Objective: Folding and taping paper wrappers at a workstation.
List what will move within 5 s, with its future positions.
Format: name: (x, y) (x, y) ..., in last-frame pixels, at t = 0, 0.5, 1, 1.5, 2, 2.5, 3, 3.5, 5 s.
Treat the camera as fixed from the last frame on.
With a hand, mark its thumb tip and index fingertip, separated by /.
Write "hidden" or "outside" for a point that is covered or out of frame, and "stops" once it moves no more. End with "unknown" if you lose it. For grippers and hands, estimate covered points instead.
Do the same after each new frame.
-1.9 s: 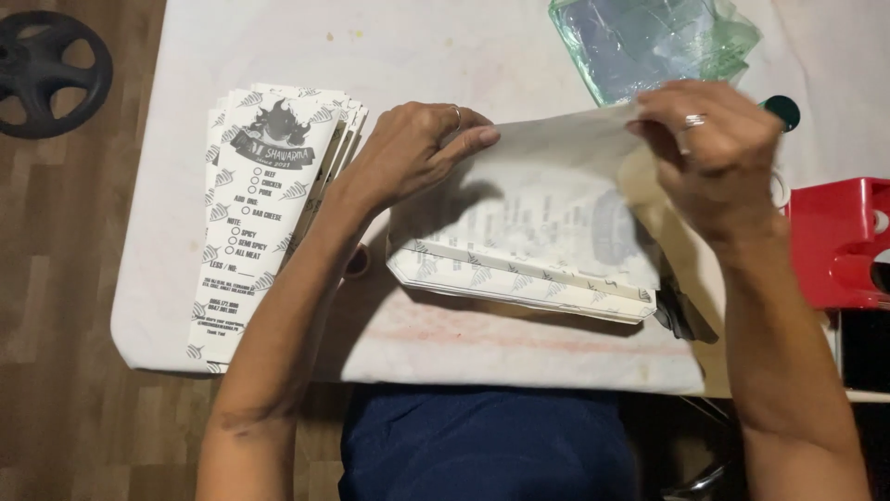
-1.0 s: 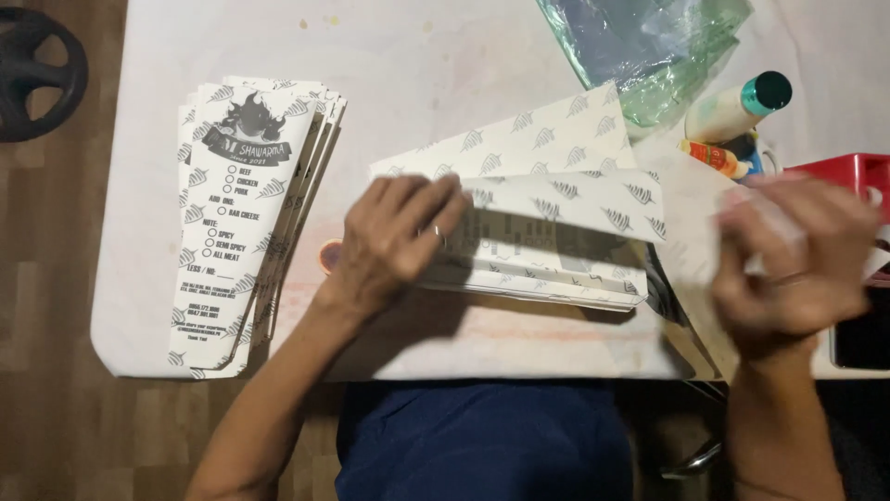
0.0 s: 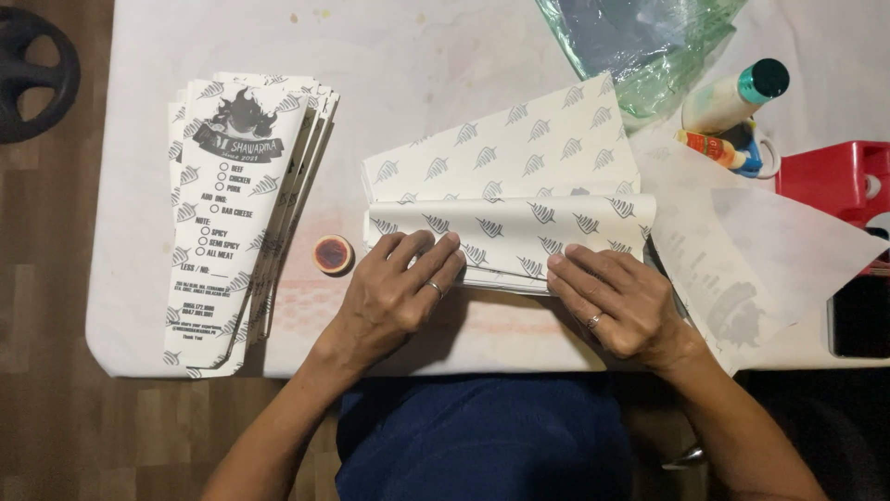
left hand: (456, 261)/(461, 253) (455, 254)/(461, 247) (420, 236)/(437, 238) (425, 242)/(456, 239) (443, 250)/(446, 277) (437, 255)/(454, 247) (523, 332)/(515, 250) (481, 305)/(473, 327) (394, 250)/(402, 256)
right hand: (557, 290)/(547, 282) (557, 272)/(554, 268) (579, 270)/(581, 267) (582, 272)/(583, 266) (586, 272)/(584, 265) (589, 275)/(581, 265) (570, 291)/(585, 277) (319, 289)/(308, 271) (595, 208)/(583, 186)

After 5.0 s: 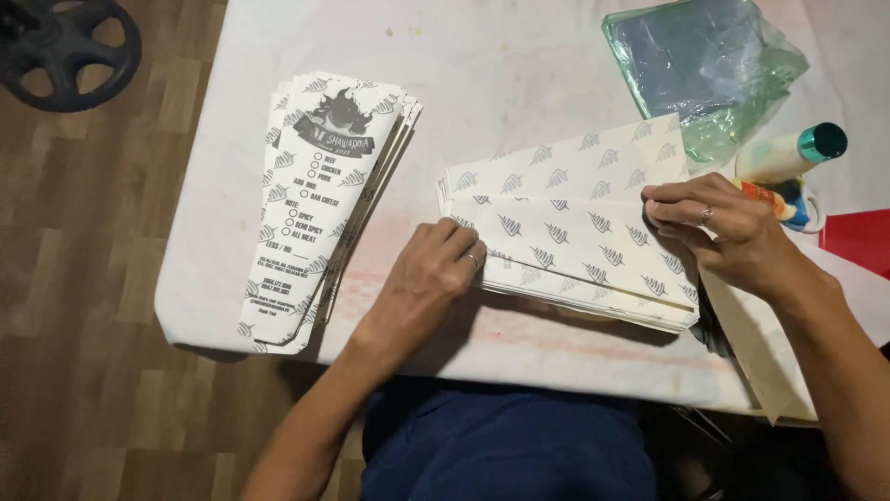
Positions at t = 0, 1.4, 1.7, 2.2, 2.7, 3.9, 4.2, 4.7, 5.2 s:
white printed shawarma wrapper: (570, 250) (572, 249) (575, 246) (582, 259) (589, 244) (585, 248) (589, 247) (590, 248) (309, 187)
small orange bottle cap: hidden hidden hidden hidden hidden hidden (741, 259) (719, 292) (695, 327)
left hand: (463, 250)/(471, 256) (482, 261)/(490, 258) (482, 264)/(498, 256) (455, 271)/(501, 249) (538, 327)/(558, 251) (511, 289)/(546, 256) (465, 264)/(543, 250) (516, 255)/(541, 237) (223, 248)/(235, 219)
right hand: (656, 235)/(650, 212) (498, 212)/(485, 210) (676, 224)/(672, 210) (449, 229)/(435, 219) (681, 256)/(685, 240) (631, 215)/(625, 202) (728, 266)/(737, 246) (682, 325)/(696, 317) (697, 298)/(716, 285)

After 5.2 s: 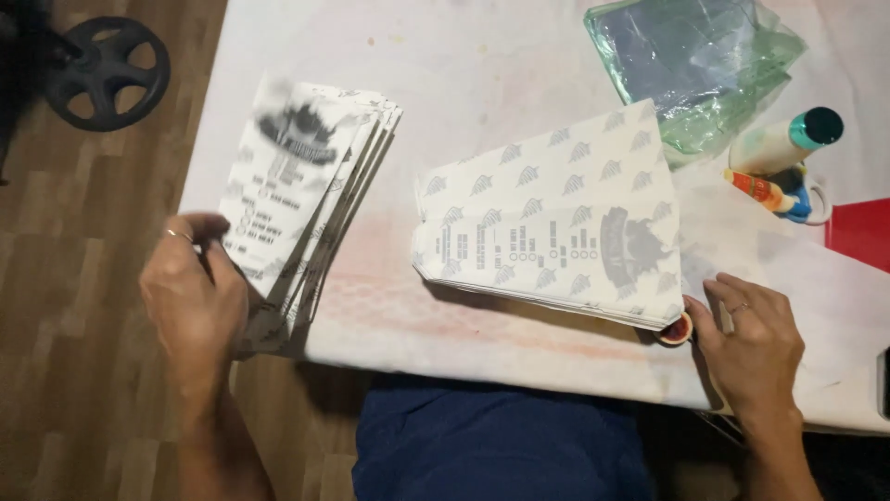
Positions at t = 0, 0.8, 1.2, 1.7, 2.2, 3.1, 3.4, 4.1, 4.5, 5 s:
thin translucent printed paper sheet: (779, 278) (666, 195) (590, 221) (572, 209) (575, 195) (561, 205) (548, 204) (544, 225) (542, 228) (554, 232)
left hand: (207, 254)/(219, 226) (350, 238)/(300, 215) (476, 264)/(477, 252) (474, 258)/(475, 255) (479, 269)/(475, 253) (555, 309)/(540, 266) (553, 309)/(537, 265) (540, 301)/(530, 273) (482, 252)/(486, 247) (473, 253)/(479, 248)
right hand: (693, 298)/(711, 284) (621, 297)/(632, 258) (560, 276)/(558, 271) (558, 282)/(552, 271) (666, 275)/(665, 264) (581, 138)/(577, 113) (543, 135)/(549, 130) (550, 255)/(554, 256) (551, 257)/(556, 262) (573, 265)/(571, 265)

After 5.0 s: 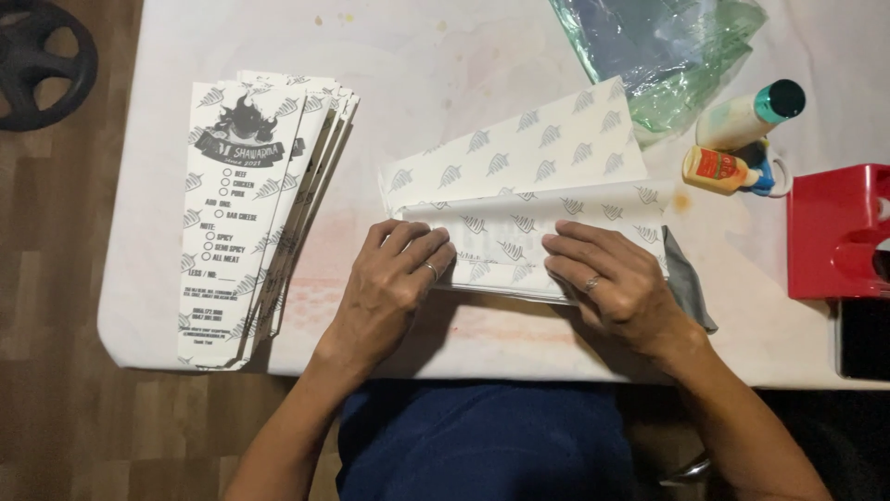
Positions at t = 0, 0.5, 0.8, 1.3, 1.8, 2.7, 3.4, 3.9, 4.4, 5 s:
thin translucent printed paper sheet: (526, 239) (536, 237) (535, 236) (535, 240) (536, 239) (535, 230) stops
right hand: (547, 265)/(545, 264) (600, 268)/(601, 269) (602, 266)/(604, 266) (629, 256)/(631, 246) (654, 247)/(679, 226) (664, 229)/(676, 211) (659, 226)/(675, 207) (668, 222)/(681, 208) (594, 254)/(591, 251) (596, 258)/(595, 258)

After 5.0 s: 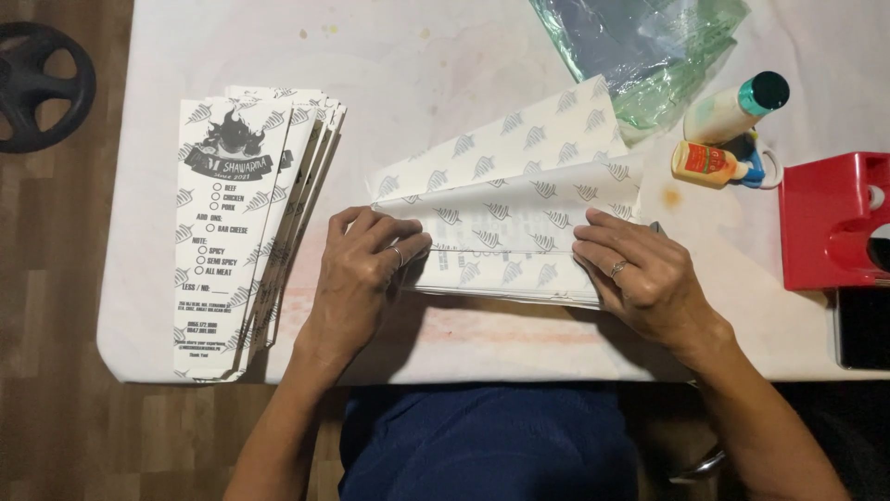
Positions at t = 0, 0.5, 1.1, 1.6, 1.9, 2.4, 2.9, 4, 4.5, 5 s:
left hand: (423, 244)/(427, 246) (423, 242)/(426, 247) (423, 245)/(431, 248) (431, 266)/(434, 262) (446, 265)/(443, 239) (466, 279)/(453, 246) (473, 258)/(431, 242) (388, 192)/(410, 192) (480, 233)/(467, 185) (444, 224)/(410, 190)
right hand: (578, 252)/(577, 252) (579, 250)/(577, 251) (575, 251)/(551, 252) (566, 257)/(546, 260) (538, 238)/(540, 239) (537, 250)/(535, 174) (532, 260)/(536, 171) (539, 251)/(543, 164) (538, 254)/(543, 167) (541, 258)/(543, 162)

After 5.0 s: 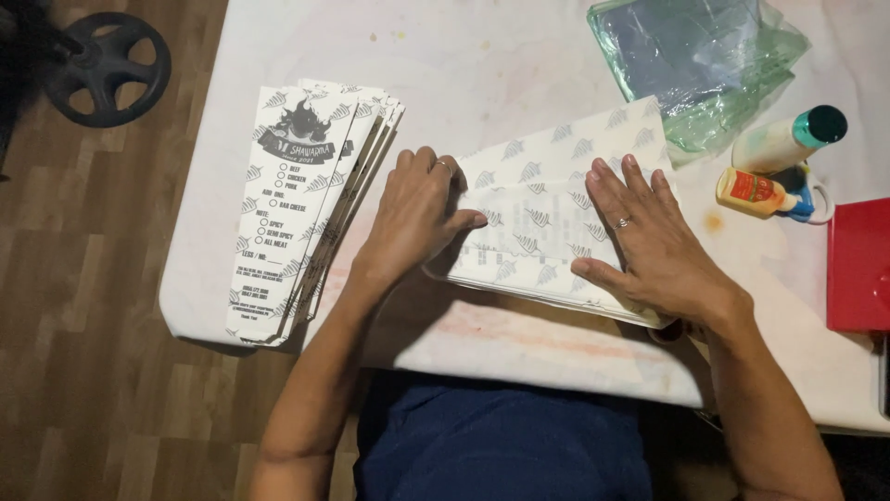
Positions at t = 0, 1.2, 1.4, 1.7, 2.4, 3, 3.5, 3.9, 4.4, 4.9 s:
left hand: (485, 223)/(456, 187) (459, 228)/(444, 194) (461, 225)/(448, 189) (460, 222)/(444, 186) (488, 231)/(491, 210) (419, 212)/(411, 180) (503, 248)/(494, 203) (502, 256)/(506, 201) (499, 262)/(508, 206) (498, 262)/(513, 203)
right hand: (576, 264)/(588, 172) (524, 210)/(528, 181) (499, 256)/(494, 242) (501, 254)/(494, 234) (501, 248)/(485, 212) (506, 248)/(488, 212) (516, 264)/(501, 205) (608, 268)/(653, 179) (490, 300)/(511, 195) (609, 313)/(639, 220)

